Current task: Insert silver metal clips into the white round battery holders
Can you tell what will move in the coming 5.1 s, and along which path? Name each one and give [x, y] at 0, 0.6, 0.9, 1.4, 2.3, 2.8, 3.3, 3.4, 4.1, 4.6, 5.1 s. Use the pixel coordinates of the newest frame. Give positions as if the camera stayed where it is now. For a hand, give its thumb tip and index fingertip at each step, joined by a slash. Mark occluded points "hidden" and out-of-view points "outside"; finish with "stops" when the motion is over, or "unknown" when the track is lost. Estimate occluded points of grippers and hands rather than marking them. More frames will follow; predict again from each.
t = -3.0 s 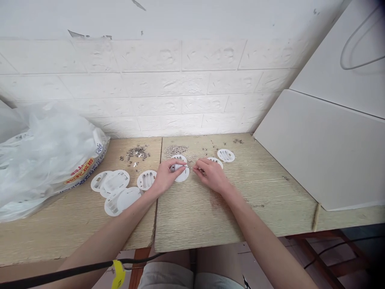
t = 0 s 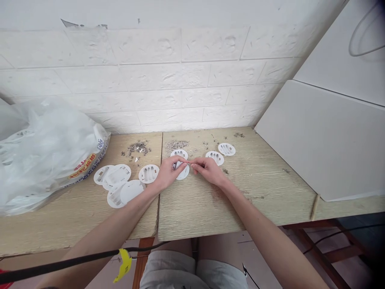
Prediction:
white round battery holder: [182, 169] [185, 167] [186, 168] [186, 169] [185, 171] [187, 171] [188, 167] [188, 167] [191, 167] [187, 165] [179, 161]
small screwdriver: [196, 165] [198, 163] [198, 164] [195, 163] [196, 165] [199, 164] [195, 162] [195, 161] [198, 157] [199, 155] [202, 159]
left hand: [187, 163]/[188, 163] [188, 164]/[190, 157] [189, 164]/[190, 158] [189, 164]/[189, 162] [189, 166]/[190, 164] [189, 167]/[189, 164] [187, 161]/[186, 160] [186, 161]/[185, 160] [183, 161]/[185, 163] [191, 163]/[187, 154] [185, 160]/[185, 158]
right hand: [192, 165]/[186, 167] [194, 164]/[192, 163] [194, 164]/[194, 166] [195, 163]/[194, 166] [193, 165]/[192, 166] [194, 165]/[195, 167] [192, 165]/[189, 160] [192, 165]/[190, 161] [193, 162]/[192, 162] [193, 160]/[191, 159] [198, 158]/[194, 159]

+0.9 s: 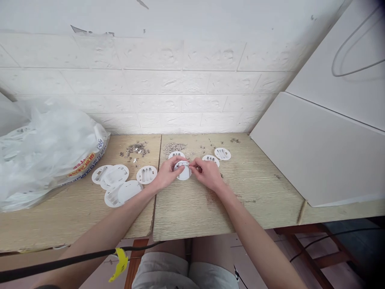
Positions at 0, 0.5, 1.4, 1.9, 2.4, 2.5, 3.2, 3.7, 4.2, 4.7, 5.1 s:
white round battery holder: [183, 170] [183, 171] [182, 173] [184, 173] [184, 169] [185, 169] [187, 169] [184, 167] [176, 163] stops
small screwdriver: [194, 167] [192, 166] [193, 167] [196, 167] [192, 164] [192, 164] [195, 160] [196, 158] [198, 162] [196, 165] [197, 166]
left hand: [186, 166]/[187, 160] [186, 166]/[186, 164] [186, 169]/[186, 166] [186, 169]/[186, 166] [184, 163]/[183, 163] [183, 163]/[182, 163] [180, 164]/[182, 165] [187, 165]/[185, 157] [182, 162]/[183, 161] [180, 163]/[180, 163] [182, 164]/[181, 164]

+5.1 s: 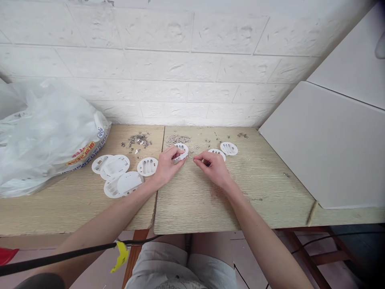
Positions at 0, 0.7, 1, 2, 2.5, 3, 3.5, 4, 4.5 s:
white round battery holder: [179, 157] [181, 162] [181, 163] [181, 163] [181, 162] [182, 161] [182, 161] [184, 164] [185, 165]
left hand: [186, 157]/[185, 157] [190, 159]/[189, 157] [190, 159]/[189, 157] [189, 160]/[188, 158] [188, 160]/[189, 158] [190, 159]/[189, 158] [190, 159]/[189, 157] [193, 162]/[193, 159] [187, 159]/[186, 154]

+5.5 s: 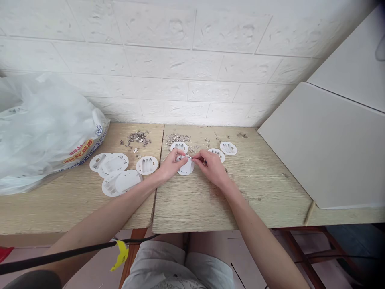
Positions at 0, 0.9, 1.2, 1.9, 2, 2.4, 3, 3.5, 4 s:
left hand: [189, 158]/[185, 156] [190, 159]/[186, 157] [192, 162]/[187, 158] [190, 161]/[188, 159] [190, 162]/[188, 159] [191, 166]/[189, 162] [193, 164]/[189, 160] [189, 159]/[186, 154] [189, 160]/[187, 155]

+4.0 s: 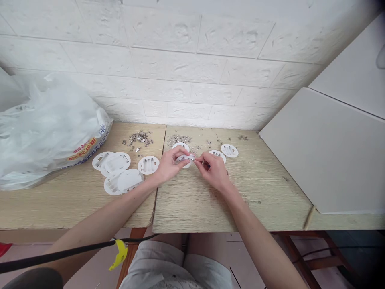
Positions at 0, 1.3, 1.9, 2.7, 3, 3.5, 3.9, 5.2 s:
white round battery holder: [185, 160] [185, 160] [190, 161] [191, 173] [189, 173] [159, 121] [167, 128] [167, 128]
small screwdriver: [200, 161] [199, 162] [206, 153] [210, 153] [226, 191] [223, 184] [222, 178] hidden
white round battery holder: [149, 165] [149, 165] [149, 165] [149, 165] [149, 165] [149, 165] [149, 165] [182, 154]
left hand: [191, 161]/[189, 156] [191, 160]/[188, 153] [193, 166]/[194, 160] [198, 182]/[204, 166] [192, 167]/[198, 162] [160, 119]/[156, 117] [152, 123]/[151, 121] [183, 147]/[184, 145]
right hand: [196, 162]/[199, 166] [198, 160]/[197, 164] [203, 153]/[198, 154] [210, 155]/[205, 151] [227, 196]/[224, 192] [223, 186]/[220, 184] [223, 181]/[219, 180] unknown

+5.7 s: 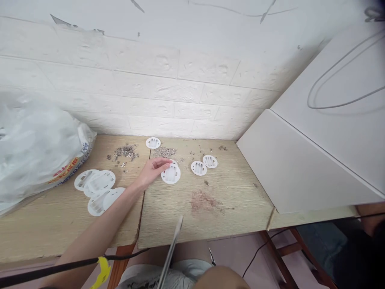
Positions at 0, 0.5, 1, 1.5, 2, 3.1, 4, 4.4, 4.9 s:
small screwdriver: hidden [203, 219] [206, 174] [202, 179] [188, 165] [186, 175] [182, 175] [185, 175] [190, 176]
left hand: [173, 165]/[174, 163] [166, 161]/[166, 157] [165, 161]/[165, 157] [169, 167]/[168, 156] [171, 168]/[172, 163] [176, 171]/[175, 165] [175, 171]/[173, 168] stops

